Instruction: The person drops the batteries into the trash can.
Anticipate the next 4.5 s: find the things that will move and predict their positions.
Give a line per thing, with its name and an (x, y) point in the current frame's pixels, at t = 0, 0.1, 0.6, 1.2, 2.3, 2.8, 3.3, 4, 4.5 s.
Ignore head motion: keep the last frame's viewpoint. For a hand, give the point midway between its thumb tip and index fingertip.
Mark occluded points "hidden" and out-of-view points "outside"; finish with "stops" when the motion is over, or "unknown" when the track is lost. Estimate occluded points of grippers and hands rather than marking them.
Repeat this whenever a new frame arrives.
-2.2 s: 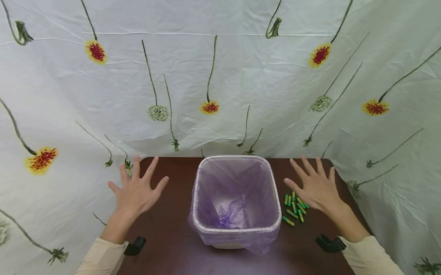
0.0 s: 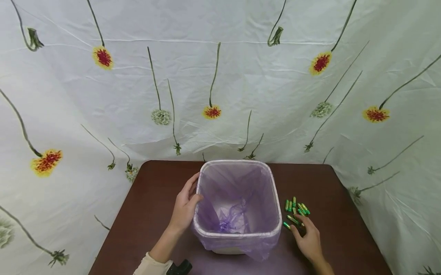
green and gold battery: (292, 219) (292, 219) (290, 226) (294, 223) (294, 195) (290, 184) (277, 180) (232, 243) (232, 243)
right hand: (283, 219) (282, 222) (280, 226) (285, 222) (283, 192) (279, 180) (263, 171) (240, 163) (246, 167)

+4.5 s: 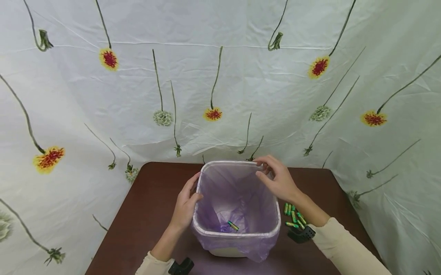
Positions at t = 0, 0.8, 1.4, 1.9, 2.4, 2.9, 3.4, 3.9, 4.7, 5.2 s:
green and gold battery: (292, 225) (292, 225) (292, 225) (292, 225) (292, 225) (292, 225) (291, 226) (295, 225) (297, 208) (297, 201)
right hand: (246, 167) (270, 172) (282, 179) (289, 193) (289, 211) (285, 223) (283, 225) (286, 224) (292, 210) (291, 201)

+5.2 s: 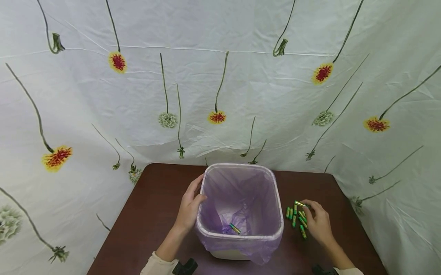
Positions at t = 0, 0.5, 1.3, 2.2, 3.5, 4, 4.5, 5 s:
green and gold battery: (300, 204) (296, 193) (266, 170) (242, 236) stops
right hand: (293, 204) (289, 193) (260, 171) (241, 166) (260, 171) (271, 175) (283, 180) (294, 194)

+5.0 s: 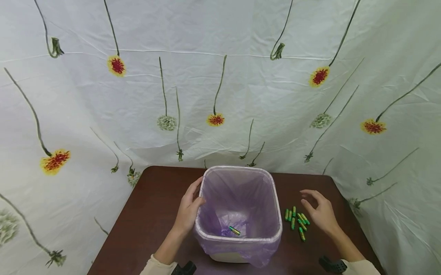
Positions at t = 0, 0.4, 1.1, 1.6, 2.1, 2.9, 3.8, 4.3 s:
green and gold battery: (302, 234) (302, 234) (302, 233) (305, 233) (306, 230) (304, 212) (288, 181) (265, 177)
right hand: (292, 196) (294, 211) (292, 232) (295, 232) (295, 227) (293, 211) (277, 182) (253, 179)

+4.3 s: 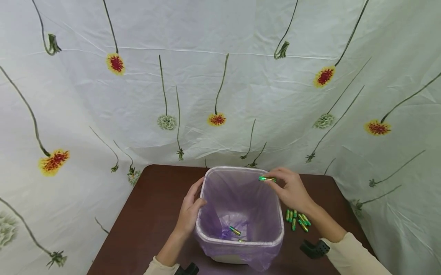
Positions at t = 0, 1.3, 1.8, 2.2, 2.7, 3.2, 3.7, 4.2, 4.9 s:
green and gold battery: (267, 180) (242, 226) stops
right hand: (255, 180) (249, 178) (260, 181) (270, 184) (287, 192) (294, 201) (297, 223) (297, 231) (302, 229)

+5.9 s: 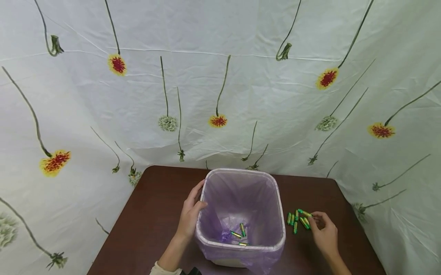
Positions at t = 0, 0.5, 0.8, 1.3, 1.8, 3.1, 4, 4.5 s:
green and gold battery: (305, 213) (299, 199) (295, 190) (285, 179) (269, 177) (242, 222) stops
right hand: (301, 216) (295, 202) (291, 192) (282, 182) (266, 179) (265, 177) (290, 181) (299, 191)

